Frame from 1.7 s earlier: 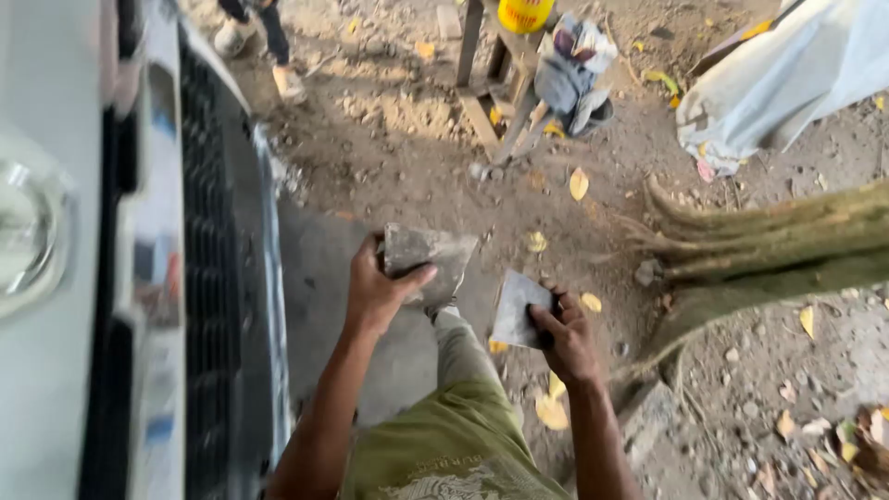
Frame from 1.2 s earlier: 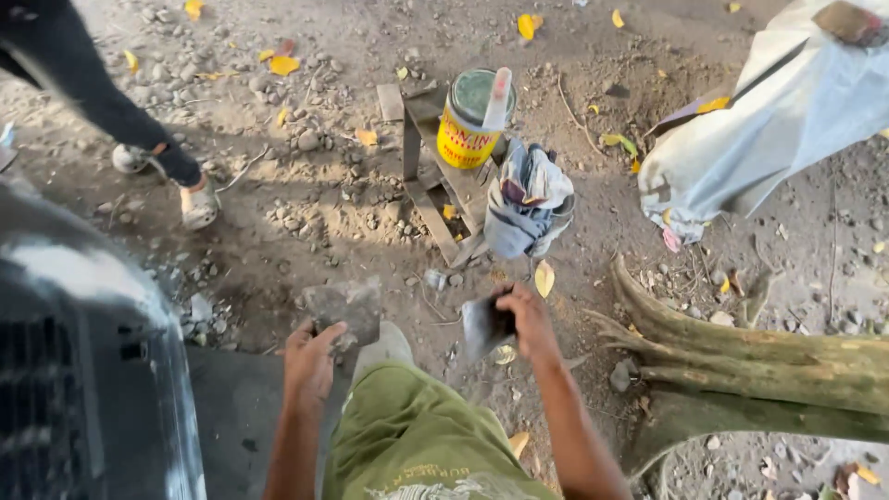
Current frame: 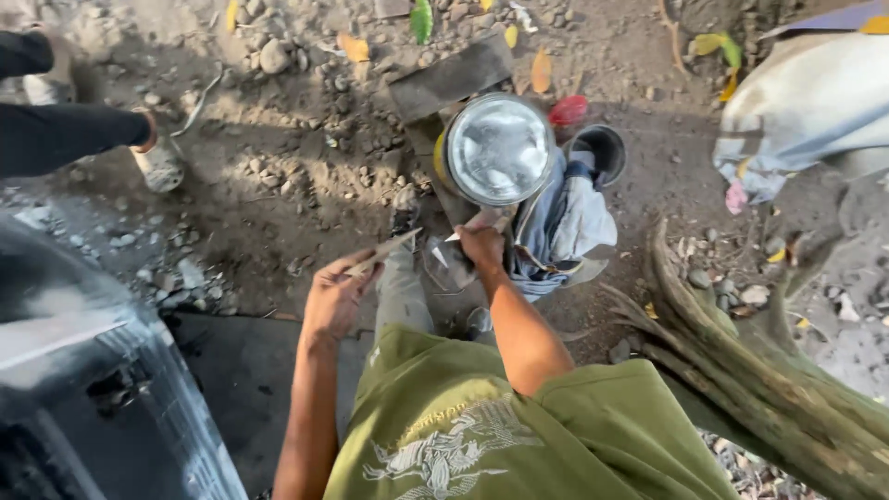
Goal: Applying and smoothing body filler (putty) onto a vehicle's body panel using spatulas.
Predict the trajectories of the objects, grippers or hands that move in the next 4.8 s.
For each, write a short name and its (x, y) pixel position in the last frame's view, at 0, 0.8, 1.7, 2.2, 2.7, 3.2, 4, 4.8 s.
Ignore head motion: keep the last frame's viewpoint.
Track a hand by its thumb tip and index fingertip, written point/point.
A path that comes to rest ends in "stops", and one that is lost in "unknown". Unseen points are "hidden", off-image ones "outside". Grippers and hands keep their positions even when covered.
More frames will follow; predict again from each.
stained metal mixing spatula: (386, 250) (472, 229) (421, 227) (401, 203) (382, 218) (418, 239) (462, 266) (432, 168)
blue-grey steel spatula: (450, 258) (545, 202) (624, 243) (563, 256) (544, 321) (546, 186) (477, 160) (518, 189)
round metal can lid: (499, 149) (477, 152) (572, 173) (516, 205) (509, 304) stops
white and red hardener tube: (479, 224) (453, 231) stops
left hand: (365, 274)/(369, 255) (477, 249)/(481, 228) (414, 247)/(420, 230) (399, 240)/(402, 216) (368, 226)/(362, 212) (378, 307)/(373, 302) (457, 268)/(432, 212) (424, 167)/(420, 156)
right hand: (454, 224)/(474, 232) (524, 146)/(539, 130) (619, 180)/(623, 175) (529, 225)/(530, 220) (529, 286)/(544, 287) (537, 198)/(544, 167) (488, 159)/(493, 157) (538, 202)/(526, 185)

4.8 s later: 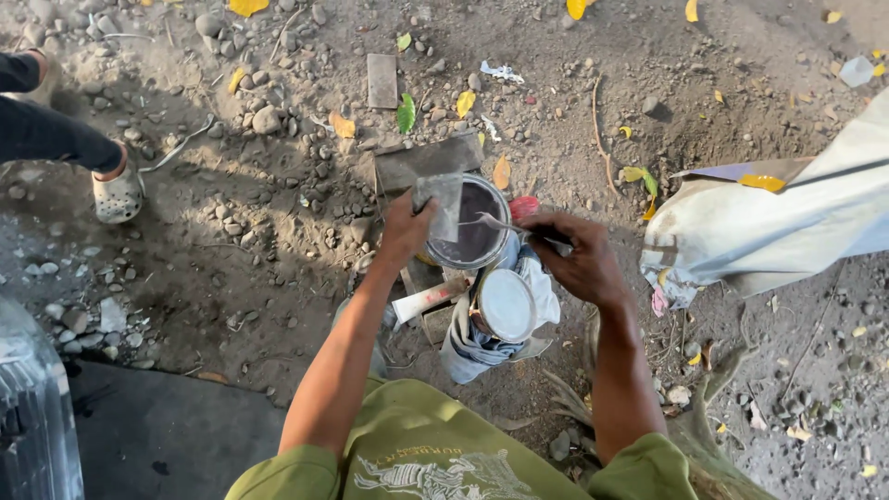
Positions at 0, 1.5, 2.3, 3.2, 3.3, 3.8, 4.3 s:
stained metal mixing spatula: (439, 206) (450, 207) (405, 210) (467, 203) (457, 208) (472, 223) (408, 227)
blue-grey steel spatula: (517, 229) (510, 238) (472, 223) (517, 214) (519, 205) (499, 169) (422, 179)
round metal can lid: (506, 304) (506, 304) (506, 304) (506, 304) (506, 304) (506, 304) (529, 225)
left hand: (435, 201)/(432, 194) (443, 197)/(447, 186) (398, 208)/(400, 205) (456, 201)/(463, 195) (441, 203)/(448, 197) (456, 215)/(464, 210) (395, 222)/(402, 216)
right hand: (529, 244)/(524, 227) (513, 250)/(507, 228) (486, 229)/(479, 217) (522, 233)/(516, 212) (529, 234)/(520, 210) (535, 262)/(540, 265) (536, 270)/(534, 277)

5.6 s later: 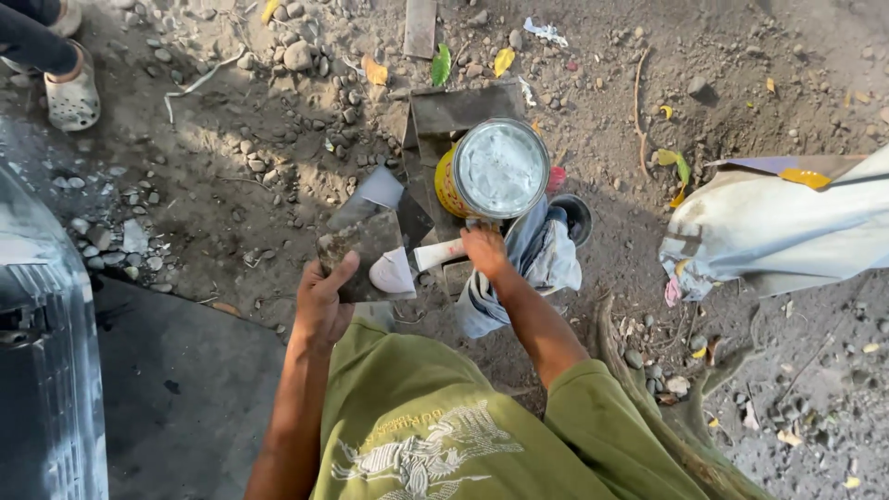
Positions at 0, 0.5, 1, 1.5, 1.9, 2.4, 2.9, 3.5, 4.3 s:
stained metal mixing spatula: (368, 258) (372, 247) (429, 234) (452, 234) (453, 243) (449, 236) (438, 227) (418, 226) (271, 425)
blue-grey steel spatula: (383, 200) (380, 188) (441, 170) (452, 168) (455, 176) (442, 173) (432, 162) (416, 161) (355, 307)
white and red hardener tube: (443, 253) (494, 252) (526, 261) (541, 244) (546, 242) (566, 230) (579, 206) (487, 143) (508, 287)
left hand: (349, 255)/(356, 243) (355, 246)/(360, 234) (414, 234)/(422, 226) (443, 239)/(448, 242) (446, 249)/(450, 230) (442, 242)/(446, 234) (429, 232)/(438, 234) (402, 221)/(409, 206) (250, 440)/(256, 417)
right hand: (469, 239)/(467, 235) (496, 263)/(510, 230) (495, 249)/(523, 234) (499, 234)/(506, 227) (490, 227)/(506, 225) (510, 213)/(508, 214) (519, 188)/(527, 183) (478, 142)/(498, 120) (388, 282)/(325, 260)

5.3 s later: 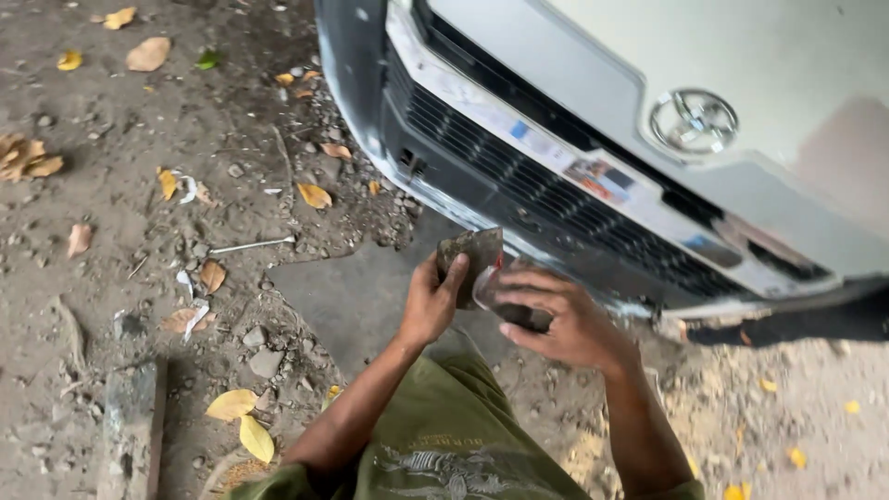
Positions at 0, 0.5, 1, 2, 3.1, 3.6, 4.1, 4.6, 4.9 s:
stained metal mixing spatula: (472, 264) (366, 258) (157, 56) outside hidden outside outside outside hidden
blue-grey steel spatula: (514, 299) (412, 267) (244, 121) outside outside hidden hidden outside hidden
left hand: (463, 258)/(472, 256) (346, 251)/(355, 244) (131, 50)/(133, 15) outside unknown
right hand: (503, 328)/(501, 297) (415, 303)/(408, 274) (253, 154)/(230, 118) outside unknown

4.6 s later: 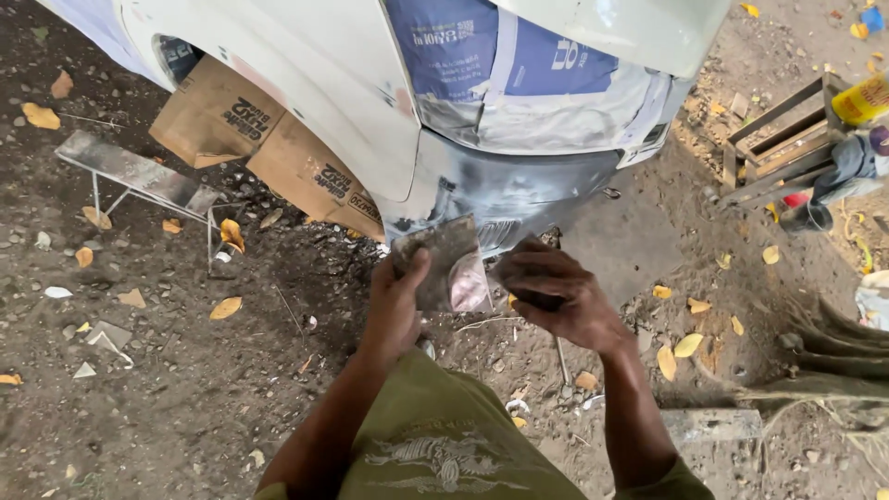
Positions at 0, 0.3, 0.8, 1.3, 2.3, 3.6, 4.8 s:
stained metal mixing spatula: (444, 267) (464, 254) (446, 277) (466, 272) (489, 261) (489, 283) (447, 264)
blue-grey steel spatula: (525, 275) (489, 290) (509, 298) (530, 287) (511, 296) (536, 292) (493, 299)
left hand: (423, 258)/(430, 264) (455, 256)/(461, 234) (424, 267)/(429, 266) (455, 264)/(458, 269) (480, 267)/(484, 243) (480, 274)/(481, 272) (432, 258)/(439, 251)
right hand: (508, 310)/(503, 290) (474, 326)/(465, 302) (490, 338)/(493, 311) (514, 328)/(511, 292) (498, 324)/(490, 299) (518, 317)/(513, 297) (485, 338)/(485, 317)

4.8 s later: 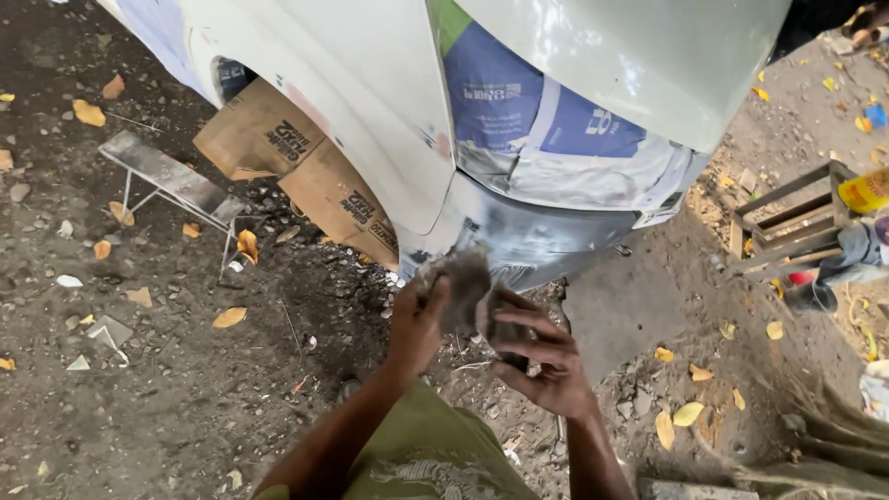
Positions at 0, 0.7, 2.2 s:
stained metal mixing spatula: (458, 289) (411, 283) (332, 204)
blue-grey steel spatula: (503, 328) (452, 308) (350, 239)
left hand: (445, 282)/(452, 275) (397, 277)/(403, 290) (313, 196)/(328, 196)
right hand: (492, 367)/(495, 345) (438, 329)/(430, 315) (337, 277)/(334, 249)

